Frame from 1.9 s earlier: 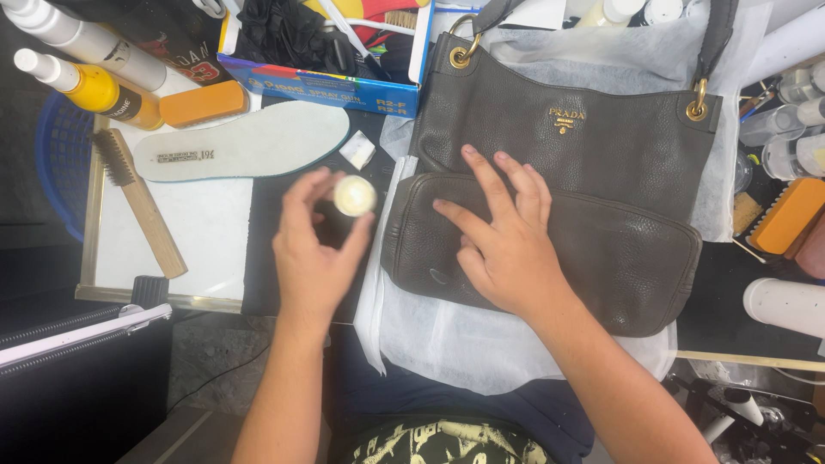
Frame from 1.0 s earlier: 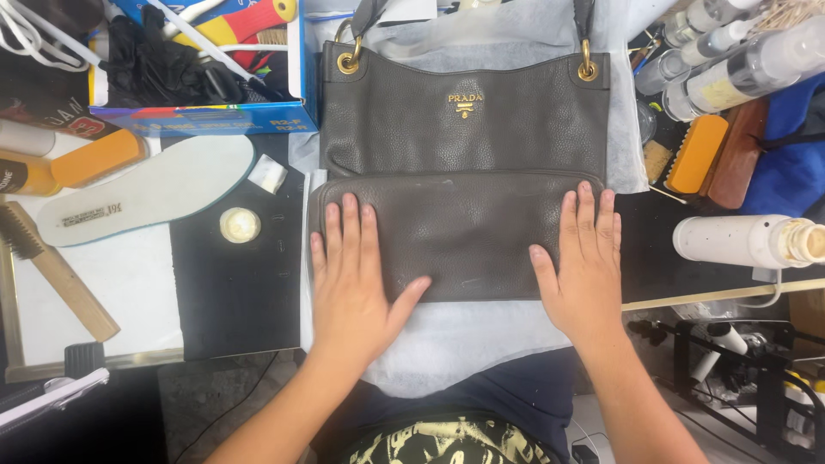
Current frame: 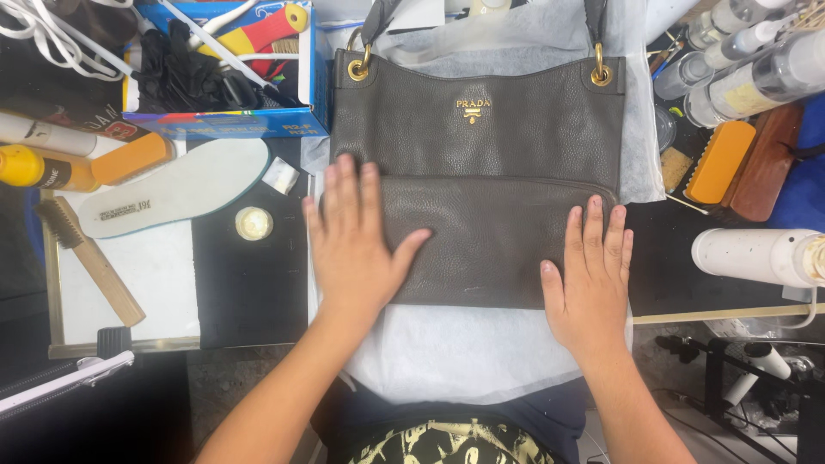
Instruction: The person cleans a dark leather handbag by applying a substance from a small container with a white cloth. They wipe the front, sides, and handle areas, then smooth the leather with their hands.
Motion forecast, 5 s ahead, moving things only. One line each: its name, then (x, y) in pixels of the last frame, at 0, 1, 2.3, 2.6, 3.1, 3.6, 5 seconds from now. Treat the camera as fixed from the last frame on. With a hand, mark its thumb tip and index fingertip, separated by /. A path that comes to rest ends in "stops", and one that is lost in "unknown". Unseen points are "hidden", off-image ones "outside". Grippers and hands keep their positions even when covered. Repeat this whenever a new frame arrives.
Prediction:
left hand: (429, 234)/(364, 168) (524, 284)/(543, 230) (614, 273)/(598, 193) (582, 364)/(602, 281) (629, 332)/(629, 248) (628, 346)/(627, 257) (623, 311)/(606, 232)
right hand: (546, 267)/(579, 212) (539, 235)/(555, 185) (649, 287)/(673, 214) (676, 285)/(670, 210) (712, 274)/(655, 204) (745, 265)/(647, 203) (698, 262)/(635, 201)

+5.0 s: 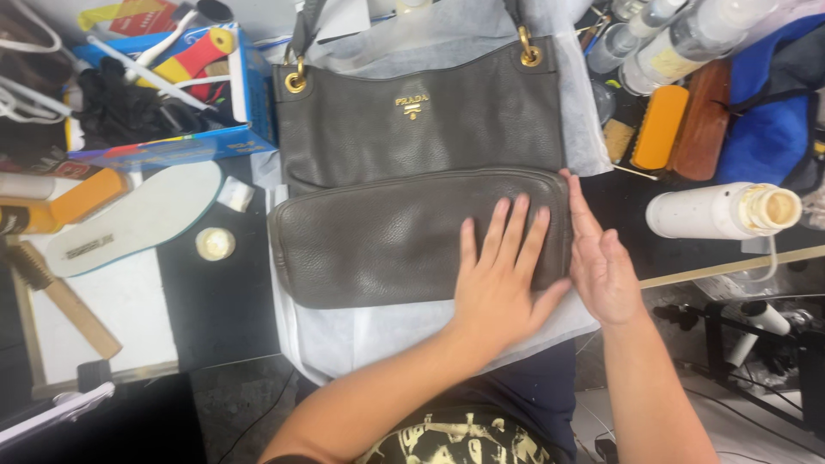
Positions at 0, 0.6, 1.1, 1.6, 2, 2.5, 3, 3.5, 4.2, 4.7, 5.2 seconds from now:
left hand: (566, 286)/(539, 211) (358, 254)/(278, 216) (440, 249)/(387, 189) (379, 248)/(352, 193) (378, 240)/(360, 192) (411, 255)/(377, 196) (389, 269)/(360, 212) (387, 267)/(346, 213) (370, 295)/(314, 243) (472, 367)/(463, 305) (444, 357)/(445, 309)
right hand: (614, 229)/(564, 177) (551, 235)/(565, 177) (536, 228)/(570, 175) (447, 276)/(492, 199) (417, 267)/(431, 190) (465, 254)/(498, 192) (486, 261)/(526, 199) (485, 247)/(518, 192) (518, 314)/(506, 256) (466, 292)/(452, 247) (484, 274)/(469, 249)

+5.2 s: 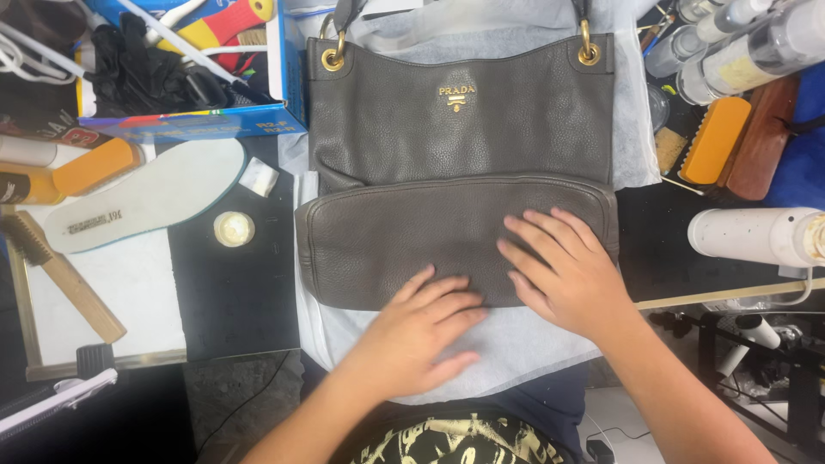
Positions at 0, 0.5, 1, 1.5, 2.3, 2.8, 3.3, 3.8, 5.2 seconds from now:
left hand: (476, 358)/(479, 309) (365, 244)/(320, 174) (369, 250)/(373, 215) (342, 207)/(415, 176) (345, 240)/(325, 203) (340, 271)/(334, 252) (343, 274)/(341, 255) (336, 297)/(340, 291) (399, 294)/(391, 261)
right hand: (518, 274)/(507, 247) (571, 253)/(609, 207) (611, 252)/(666, 220) (594, 208)/(539, 172) (429, 227)/(464, 166) (498, 239)/(514, 200) (607, 252)/(611, 240) (613, 286)/(591, 275) (472, 259)/(465, 229)

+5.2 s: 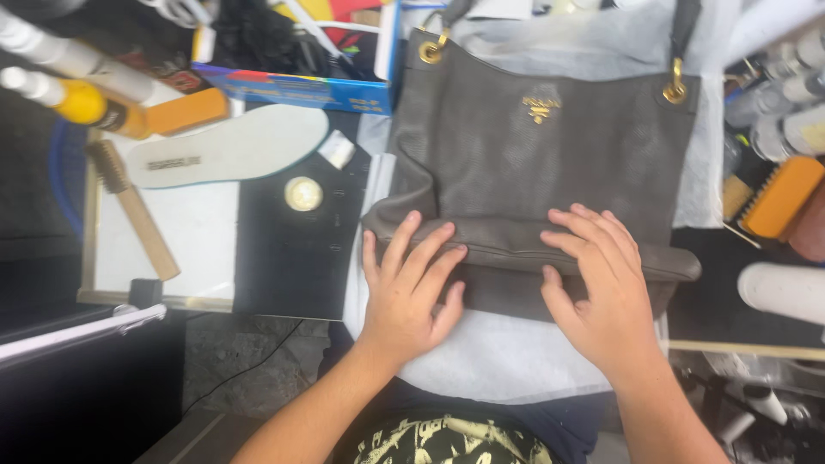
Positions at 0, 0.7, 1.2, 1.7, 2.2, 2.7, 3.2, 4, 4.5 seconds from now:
dark grey leather Prada handbag: (531, 191) (519, 180) (519, 187) (530, 197) (534, 195) (531, 193) (523, 190) (534, 194) (531, 193)
left hand: (457, 286)/(457, 252) (397, 266)/(390, 255) (393, 258)/(370, 273) (394, 256)/(378, 249) (593, 313)/(571, 224) (488, 269)/(431, 189) (458, 278)/(444, 238) (298, 239)/(298, 219) (428, 267)/(434, 247)
right hand: (540, 263)/(540, 233) (334, 202)/(306, 195) (435, 224)/(392, 208) (590, 290)/(569, 254) (641, 276)/(674, 252) (657, 282)/(666, 278) (652, 287)/(666, 279) (648, 282)/(669, 277) (649, 291)/(674, 277)

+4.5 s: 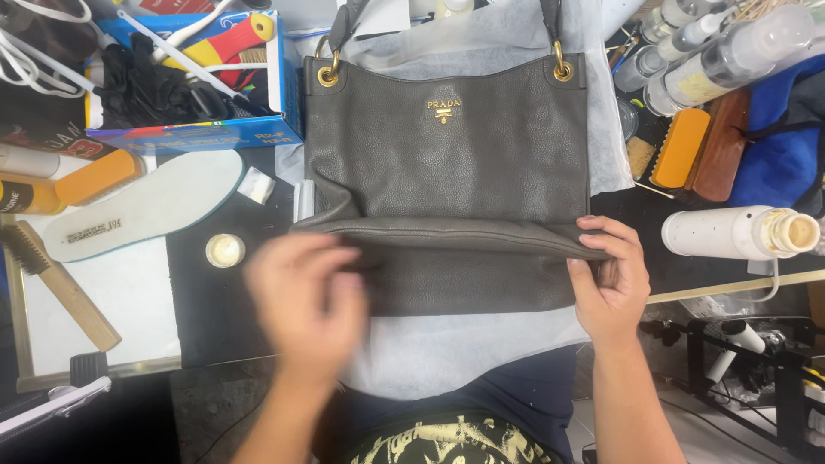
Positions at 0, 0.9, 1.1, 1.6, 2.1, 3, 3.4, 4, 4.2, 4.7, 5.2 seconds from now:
left hand: (344, 282)/(343, 262) (411, 244)/(418, 221) (498, 275)/(510, 230) (470, 281)/(442, 205) (557, 292)/(551, 216) (395, 319)/(389, 294) (414, 186)/(388, 116) (430, 192)/(410, 134) stops
right hand: (572, 259)/(586, 242) (566, 258)/(585, 242) (566, 255)/(584, 240) (573, 257)/(591, 241) (580, 260)/(592, 247) (532, 241)/(534, 231) (476, 158)/(490, 101) (486, 154)/(495, 111) (490, 160)/(487, 125) (492, 142)/(505, 97) (489, 126)/(506, 90)

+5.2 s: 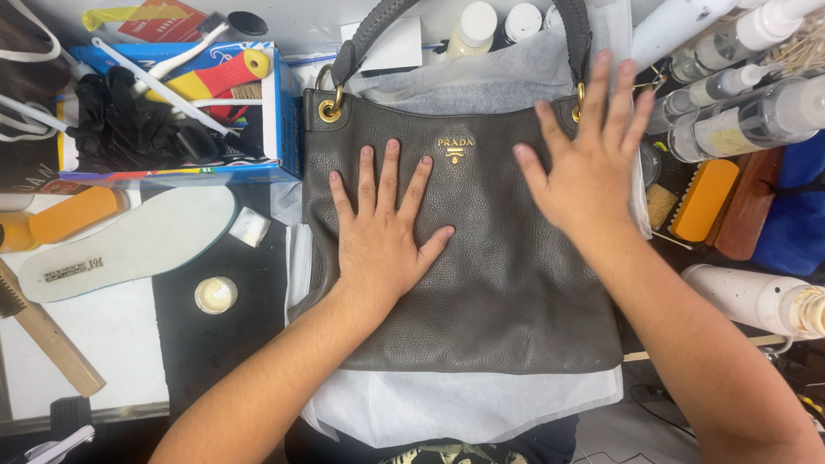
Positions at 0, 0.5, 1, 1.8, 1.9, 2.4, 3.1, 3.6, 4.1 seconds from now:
dark grey leather Prada handbag: (454, 235) (454, 235) (454, 235) (454, 235) (454, 235) (454, 235) (454, 235) (458, 229) (479, 239)
left hand: (450, 232)/(425, 159) (450, 230)/(422, 158) (449, 230)/(422, 158) (421, 222)/(370, 145) (427, 218)/(371, 141) (409, 291)/(413, 218) (623, 400)/(617, 302) (730, 411)/(726, 299) (362, 353)/(352, 311)
right hand: (517, 156)/(538, 114) (514, 165)/(525, 131) (527, 149)/(536, 120) (502, 198)/(512, 127) (497, 199)/(515, 122) (520, 226)/(520, 162) (601, 340)/(628, 297) (612, 307)/(638, 289) (620, 301)/(655, 261)

